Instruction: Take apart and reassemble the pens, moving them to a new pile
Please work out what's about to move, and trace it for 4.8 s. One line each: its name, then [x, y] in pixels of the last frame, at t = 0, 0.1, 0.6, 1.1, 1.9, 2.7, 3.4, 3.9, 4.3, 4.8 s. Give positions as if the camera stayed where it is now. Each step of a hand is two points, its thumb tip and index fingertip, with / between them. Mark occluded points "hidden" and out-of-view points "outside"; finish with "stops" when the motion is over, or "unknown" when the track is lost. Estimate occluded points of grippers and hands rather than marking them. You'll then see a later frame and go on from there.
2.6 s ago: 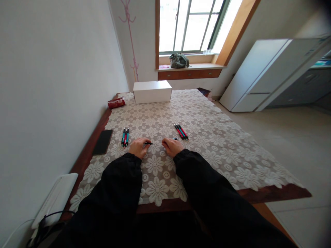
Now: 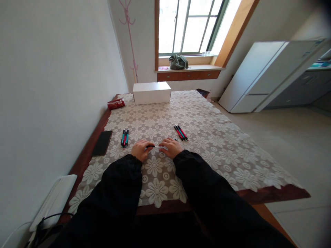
teal pen barrel: [175, 140] [174, 140] [166, 143] [165, 144] [161, 146] stops
right hand: [160, 150]/[159, 147] [161, 148]/[160, 144] [166, 144]/[165, 144] [165, 144]/[164, 144] [160, 148]/[158, 147] stops

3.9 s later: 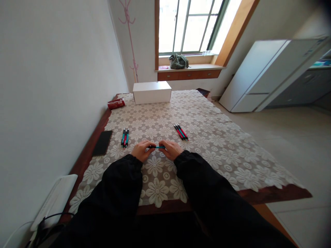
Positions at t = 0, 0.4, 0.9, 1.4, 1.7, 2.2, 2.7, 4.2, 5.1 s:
teal pen barrel: [160, 147] [160, 147] [160, 146] [160, 145] [161, 143] [161, 143] [160, 144] [158, 141] [176, 132]
black pen grip section: [153, 147] [153, 147] [152, 146] [152, 145] [155, 143] [154, 143] [153, 144] [149, 141] [174, 128]
left hand: [154, 150]/[156, 148] [154, 150]/[156, 147] [154, 149]/[156, 147] [154, 149]/[155, 145] [151, 144]/[151, 146] [151, 143]/[151, 146] [150, 144]/[150, 144] [144, 138]/[141, 147] [140, 138]/[138, 134]
right hand: [159, 150]/[159, 147] [158, 149]/[159, 148] [158, 149]/[159, 146] [160, 147]/[160, 146] [162, 145]/[162, 144] [161, 144]/[161, 143] [161, 146]/[161, 145] [164, 142]/[164, 143] [179, 137]/[182, 139]

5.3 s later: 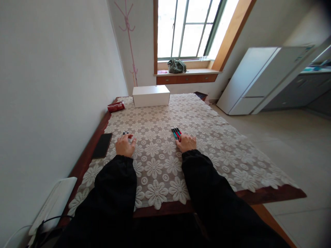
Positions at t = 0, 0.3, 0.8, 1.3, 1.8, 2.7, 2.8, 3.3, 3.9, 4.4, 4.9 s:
teal pen with black grip: [128, 133] [128, 133] [128, 133] [129, 141] [128, 140] [155, 136] [161, 140] [158, 147] [157, 150] stops
left hand: [135, 139]/[133, 137] [131, 142]/[128, 139] [131, 143]/[129, 141] [131, 143]/[130, 140] [132, 144]/[129, 140] [150, 143]/[147, 142] [156, 148]/[152, 144] [151, 148]/[151, 142] [155, 153]/[154, 152] [154, 153]/[154, 154] [153, 148]/[152, 156]
right hand: [177, 140]/[180, 142] [178, 140]/[181, 142] [177, 141]/[182, 142] [179, 140]/[181, 142] [181, 140]/[182, 142] [161, 145]/[158, 146] [158, 147]/[156, 147] [158, 150]/[158, 151] [158, 153]/[159, 154] stops

